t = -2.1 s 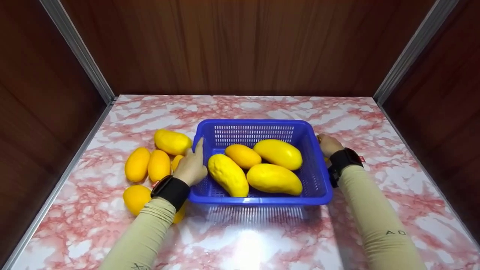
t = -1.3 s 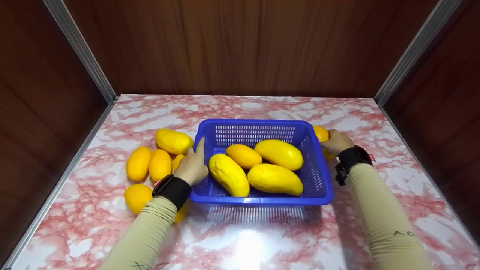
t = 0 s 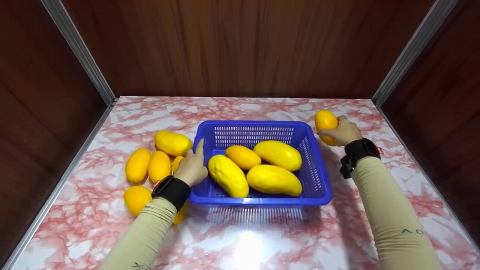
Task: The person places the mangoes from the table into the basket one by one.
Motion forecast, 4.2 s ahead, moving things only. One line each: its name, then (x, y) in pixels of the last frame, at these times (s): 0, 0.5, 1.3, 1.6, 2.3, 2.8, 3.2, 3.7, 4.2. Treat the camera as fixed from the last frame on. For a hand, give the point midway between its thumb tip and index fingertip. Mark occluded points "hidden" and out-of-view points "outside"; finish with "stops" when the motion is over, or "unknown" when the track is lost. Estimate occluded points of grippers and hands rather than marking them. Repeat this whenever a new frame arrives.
orange-yellow mango: (327, 125) (325, 119) (315, 113) (310, 113) (292, 115) (277, 125) (264, 133) (257, 138) (255, 140)
right hand: (331, 123) (331, 115) (319, 108) (312, 109) (295, 112) (281, 122) (269, 129) (263, 136) (261, 137)

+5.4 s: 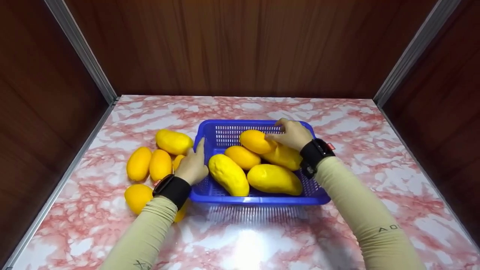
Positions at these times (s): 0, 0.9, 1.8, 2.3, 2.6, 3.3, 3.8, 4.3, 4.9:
orange-yellow mango: (139, 199) (139, 199) (139, 199) (139, 199) (139, 199) (139, 199) (139, 199) (139, 199) (144, 208)
left hand: (206, 148) (206, 148) (206, 148) (206, 148) (206, 148) (191, 153) (171, 168) (164, 190) (152, 206)
right hand: (275, 128) (304, 121) (311, 141) stops

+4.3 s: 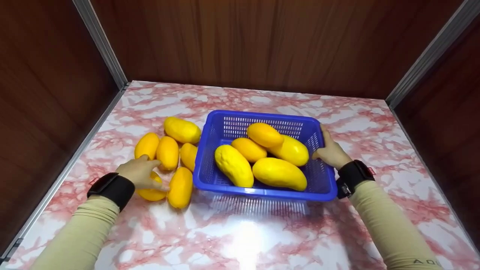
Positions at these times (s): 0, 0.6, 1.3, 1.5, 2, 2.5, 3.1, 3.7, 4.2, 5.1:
orange-yellow mango: (151, 189) (155, 188) (160, 179) (164, 171) (180, 157) (199, 150) (224, 157) (230, 170) stops
left hand: (170, 176) (158, 190) (164, 176) (167, 169) (184, 156) (204, 148) (228, 154) (234, 166) (227, 168) (211, 155)

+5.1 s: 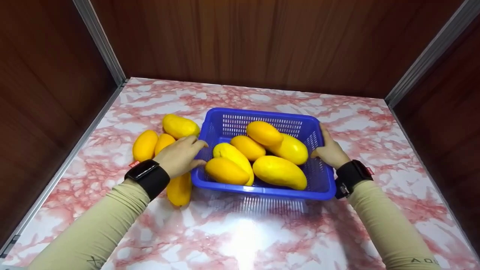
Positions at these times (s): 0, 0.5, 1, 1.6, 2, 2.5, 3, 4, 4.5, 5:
orange-yellow mango: (179, 189) (179, 189) (179, 189) (180, 185) (180, 185) (181, 185) (180, 172) (184, 153) (192, 141) (203, 133)
left hand: (210, 153) (202, 150) (189, 163) (192, 175) (192, 177) (191, 177) (190, 161) (190, 142) (198, 133) (208, 127)

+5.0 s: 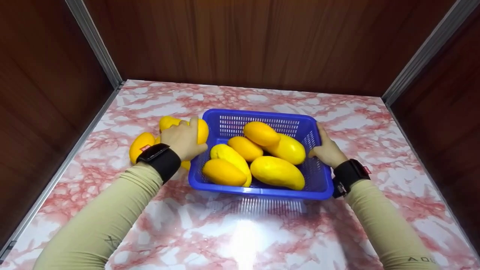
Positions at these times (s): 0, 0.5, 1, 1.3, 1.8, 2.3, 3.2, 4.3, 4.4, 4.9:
orange-yellow mango: (196, 136) (206, 126) (224, 123) (229, 129) (231, 130) (232, 131) (229, 132) stops
left hand: (204, 128) (212, 121) (229, 119) (235, 124) (239, 125) (237, 127) (229, 127) (193, 121) (187, 121) (155, 126)

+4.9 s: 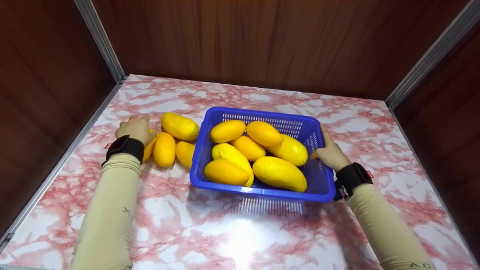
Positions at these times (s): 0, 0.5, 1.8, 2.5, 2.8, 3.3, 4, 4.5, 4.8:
orange-yellow mango: (149, 146) (149, 143) (141, 132) (147, 124) (159, 121) (175, 117) (187, 115) (193, 114) (197, 114)
left hand: (157, 122) (155, 132) (146, 129) (154, 119) (164, 115) (180, 111) (191, 110) (197, 110) (202, 111)

